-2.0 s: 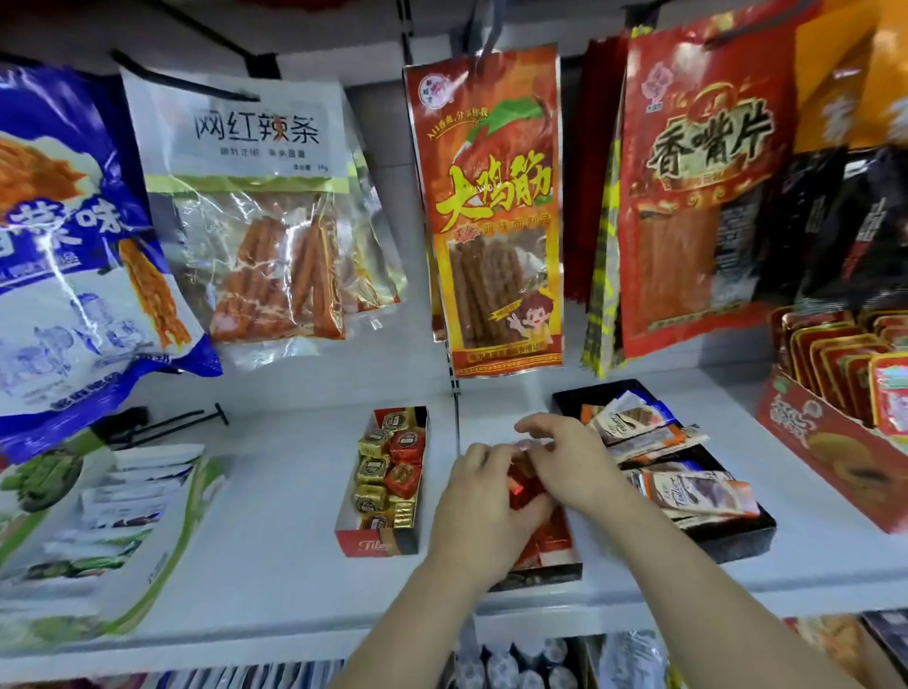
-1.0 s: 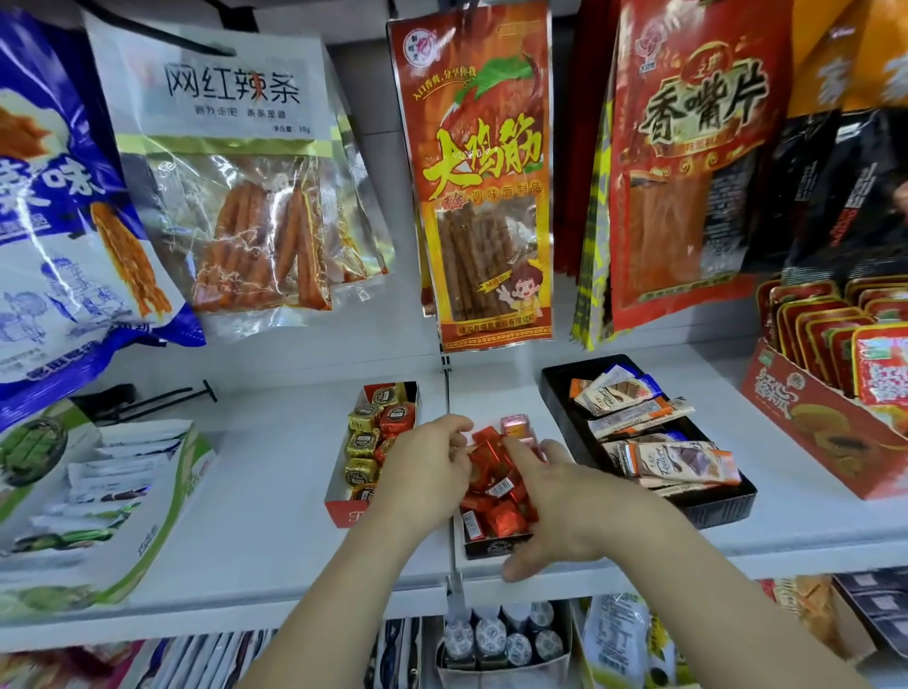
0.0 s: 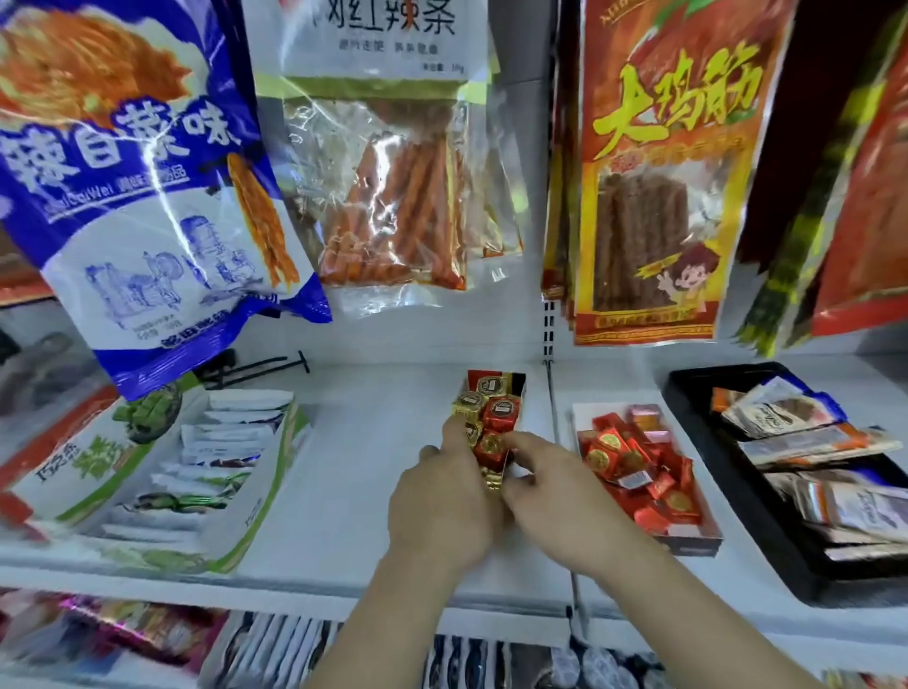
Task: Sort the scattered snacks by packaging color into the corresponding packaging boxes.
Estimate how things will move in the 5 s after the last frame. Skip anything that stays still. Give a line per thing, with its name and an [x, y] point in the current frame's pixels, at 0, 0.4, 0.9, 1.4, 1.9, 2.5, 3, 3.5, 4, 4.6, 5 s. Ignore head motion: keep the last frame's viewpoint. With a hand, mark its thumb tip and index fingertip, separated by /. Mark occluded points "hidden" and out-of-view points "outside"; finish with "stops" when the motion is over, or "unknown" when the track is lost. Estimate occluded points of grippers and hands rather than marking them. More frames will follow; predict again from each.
red and black Filco box: [487, 438] [462, 468] [467, 497] stops
orange wrapped chocolate: [490, 385] [490, 385] [490, 385] [490, 385] [490, 385] [445, 385] [472, 388] [476, 374] [470, 386] [462, 402] [459, 405]
gold wrapped chocolate: hidden hidden hidden hidden [476, 448] [508, 453] [509, 457] [502, 457] [505, 451] [500, 466] [502, 455]
left hand: [494, 464]/[461, 414] [519, 548]/[463, 482] [445, 507]/[437, 515] [468, 529]/[460, 516] [450, 530]/[448, 521] [446, 396]/[447, 372] [462, 392]/[482, 378] [449, 379]/[465, 356] [488, 383]/[499, 386] [469, 410]/[486, 395] [492, 432]/[488, 433]
right hand: [512, 469]/[488, 428] [494, 503]/[474, 492] [465, 514]/[495, 489] [482, 488]/[507, 493] [483, 449]/[482, 441] [492, 466]/[519, 448] [503, 478]/[500, 435] [501, 477]/[486, 433] [497, 464]/[494, 428] [494, 473]/[492, 435] [488, 477]/[487, 433]

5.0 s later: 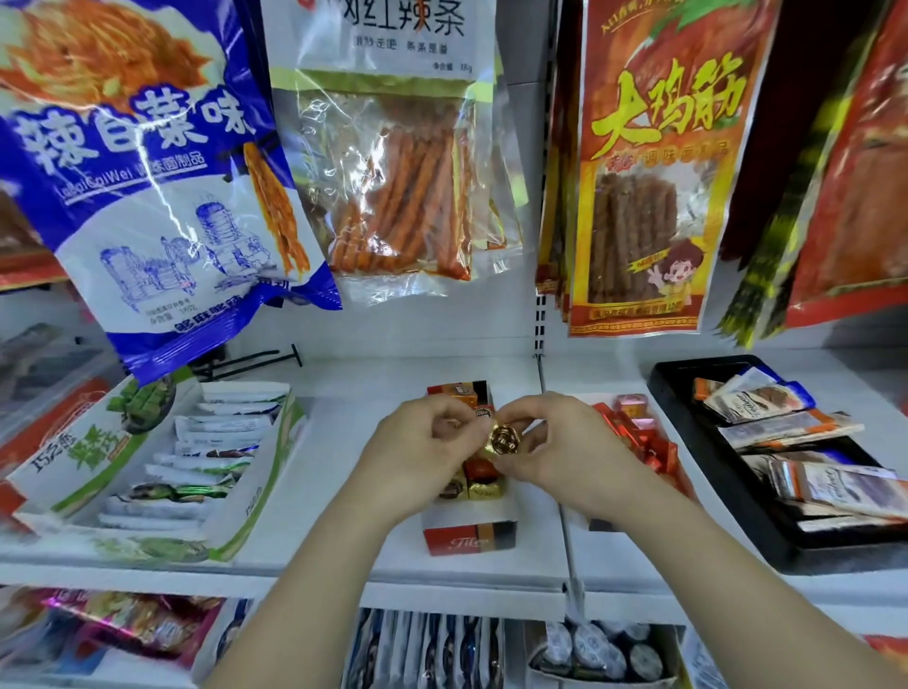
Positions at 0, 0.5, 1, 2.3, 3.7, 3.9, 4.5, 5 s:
gold wrapped chocolate: [502, 439] [479, 500] [486, 513] stops
gold wrapped chocolate: [451, 489] hidden hidden [450, 507] [448, 518] stops
gold wrapped chocolate: [485, 490] [485, 490] [485, 490] [485, 490] [485, 490] [485, 490] [478, 471] [455, 484]
red wrapped chocolate: hidden hidden hidden [481, 455] [481, 455] [485, 454] [482, 438] [497, 435]
left hand: [493, 417]/[488, 418] [479, 486]/[493, 464] [468, 469]/[482, 467] [454, 494]/[452, 490] [450, 509]/[464, 501] [445, 460]/[457, 457] [484, 474]/[475, 448] [462, 509]/[456, 468]
right hand: [488, 460]/[487, 420] [493, 452]/[480, 443] [488, 480]/[484, 487] [478, 503]/[490, 475] [492, 484]/[481, 493] [488, 447]/[486, 434] [470, 437]/[491, 442] [484, 448]/[487, 414]

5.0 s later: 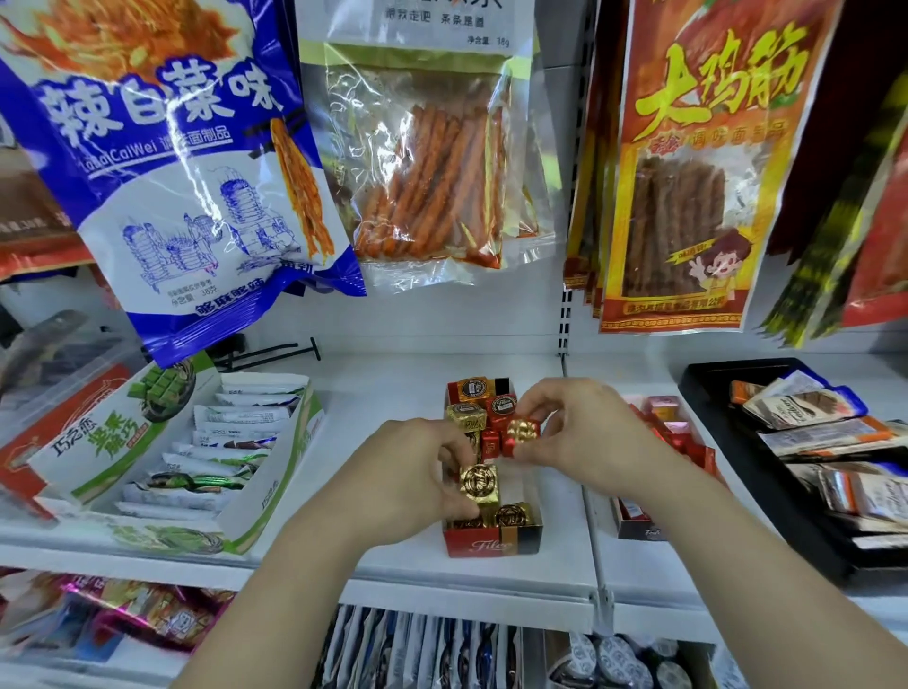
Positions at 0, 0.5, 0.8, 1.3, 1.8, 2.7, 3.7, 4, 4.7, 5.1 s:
gold wrapped chocolate: [478, 483] [512, 508] stops
gold wrapped chocolate: hidden [464, 442] [464, 442] [461, 445] [454, 465] [466, 457] [473, 512] stops
red wrapped chocolate: [521, 433] [513, 442] [511, 456] [504, 457] hidden hidden hidden hidden hidden [466, 471]
red wrapped chocolate: [504, 406] [504, 406] [504, 406] [504, 406] [504, 406] [504, 406] [504, 406] [504, 406] [504, 413] [531, 404]
left hand: [484, 510]/[478, 466] [503, 515]/[506, 491] [501, 511]/[511, 485] [476, 454]/[472, 423] [470, 491]/[473, 435] [470, 477]/[475, 442] [469, 514]/[492, 492] [474, 508]/[500, 479] [504, 465]/[515, 466] [514, 472]/[498, 451]
right hand: [508, 447]/[511, 412] [499, 449]/[492, 408] [499, 470]/[486, 427] [493, 466]/[485, 429] [496, 504]/[476, 481] [468, 459]/[463, 433] [507, 508]/[482, 482] [501, 509]/[479, 483] [507, 426]/[489, 383] [526, 371]/[525, 398]

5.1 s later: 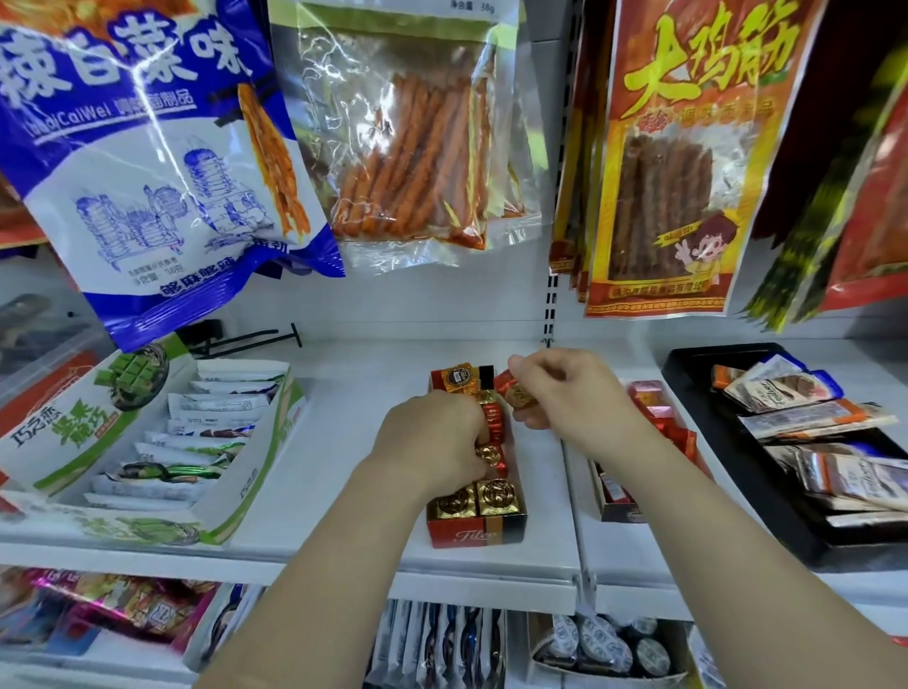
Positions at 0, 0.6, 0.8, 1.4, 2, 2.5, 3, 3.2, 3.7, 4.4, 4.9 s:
gold wrapped chocolate: hidden hidden hidden hidden hidden [446, 411] [444, 415] [436, 400] [463, 407] [466, 461] [466, 468]
red wrapped chocolate: [515, 389] [491, 428] [487, 464] hidden hidden hidden hidden hidden hidden hidden hidden
red wrapped chocolate: hidden [440, 417] [441, 426] [465, 439] [482, 451] [484, 446] [483, 435] stops
left hand: [498, 458]/[483, 437] [456, 428]/[449, 405] [453, 439]/[451, 414] [479, 453]/[475, 417] [493, 459]/[494, 422] [452, 422]/[455, 375] [464, 431]/[456, 410] [453, 414]/[456, 374] [475, 430]/[477, 380] [471, 449]/[457, 442] [467, 452]/[463, 450]
right hand: [511, 356]/[510, 383] [495, 426]/[490, 409] [486, 455]/[477, 439] [487, 426]/[477, 427] [493, 419]/[478, 431] [476, 468]/[480, 437] [483, 460]/[482, 416] [479, 467]/[481, 413] [471, 411]/[465, 397] [477, 443]/[478, 422] [481, 440]/[486, 422]

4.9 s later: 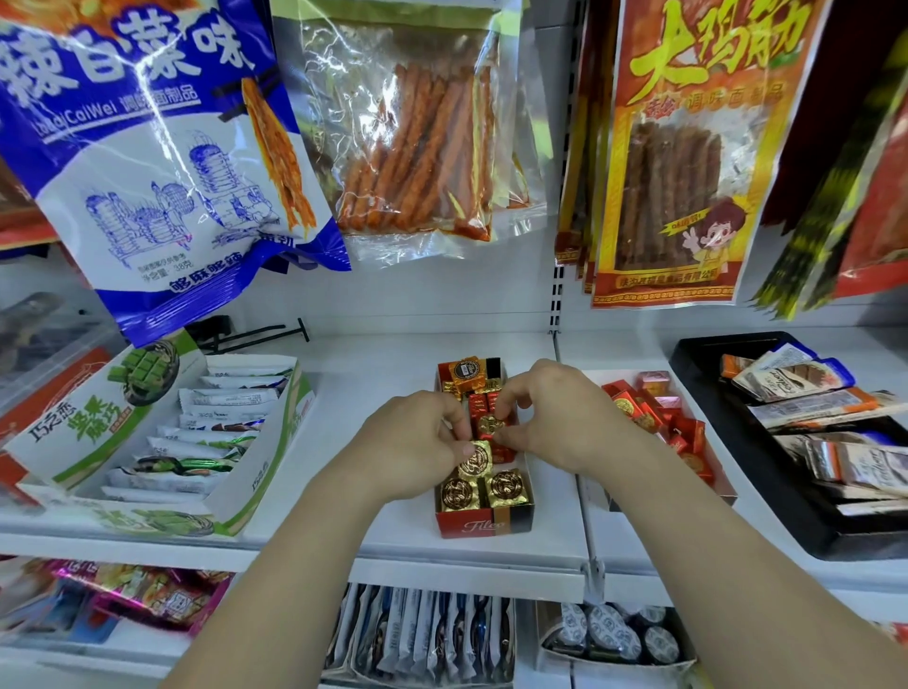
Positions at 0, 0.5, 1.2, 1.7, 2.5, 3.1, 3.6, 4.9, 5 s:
orange wrapped chocolate: [468, 371] [468, 371] [468, 371] [468, 371] [468, 371] [468, 371] [468, 371] [447, 357] [459, 350]
left hand: [475, 444]/[471, 442] [469, 443]/[472, 443] [469, 452]/[444, 437] [445, 459]/[464, 452] [460, 457]/[467, 440] [471, 433]/[456, 413] [465, 433]/[470, 410] [461, 361]/[451, 323] [468, 347]/[455, 318]
right hand: [488, 432]/[493, 414] [492, 432]/[486, 410] [460, 441]/[466, 450] [428, 430]/[484, 424] [466, 447]/[493, 431] [495, 393]/[488, 375] [485, 448]/[485, 398] [500, 382]/[500, 348] [494, 385]/[494, 336]

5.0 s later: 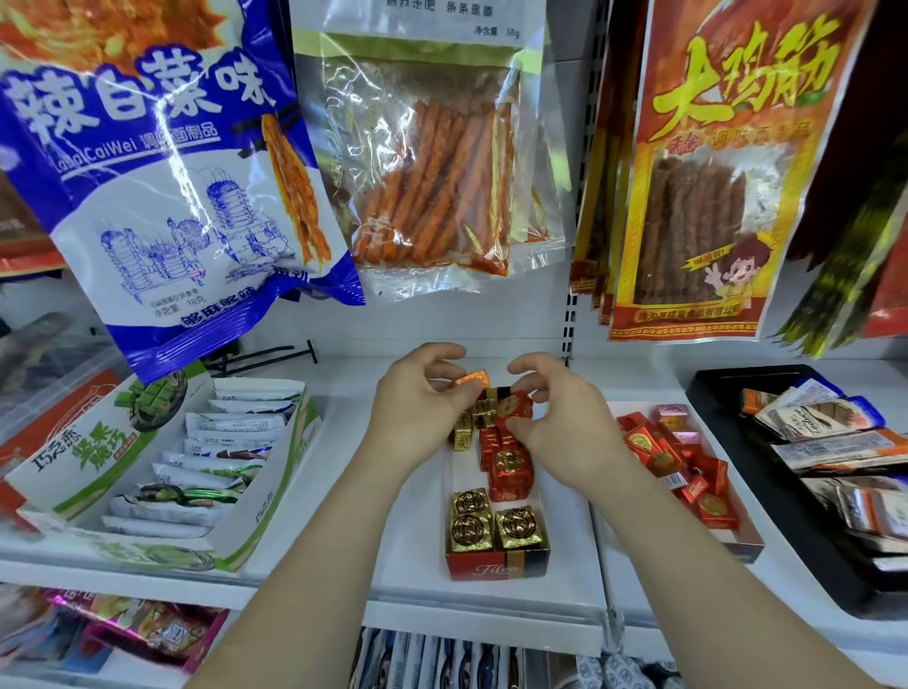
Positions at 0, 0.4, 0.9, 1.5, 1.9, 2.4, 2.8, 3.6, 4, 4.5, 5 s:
orange wrapped chocolate: [471, 381] [497, 408] [506, 410] [504, 391] [458, 422] hidden hidden hidden hidden [461, 419] [461, 419]
gold wrapped chocolate: [461, 435] [462, 432] [463, 428] [451, 398] [420, 399] [446, 415] [507, 410] [530, 418] [526, 453] [493, 465] [496, 450]
left hand: [481, 378]/[468, 347] [500, 429]/[495, 376] [462, 427]/[481, 397] [461, 407]/[463, 371] [417, 411]/[428, 376] [440, 427]/[452, 400] [499, 433]/[493, 398] [532, 492]/[515, 424] [521, 485]/[505, 411] [477, 480]/[469, 474] [477, 482]/[479, 478]
right hand: [506, 417]/[507, 366] [499, 427]/[487, 388] [507, 434]/[499, 394] [488, 417]/[502, 377] [453, 444]/[452, 400] [466, 442]/[464, 384] [509, 424]/[502, 399] [522, 436]/[524, 413] [522, 474]/[508, 438] [494, 474]/[486, 442] [493, 470]/[484, 427]

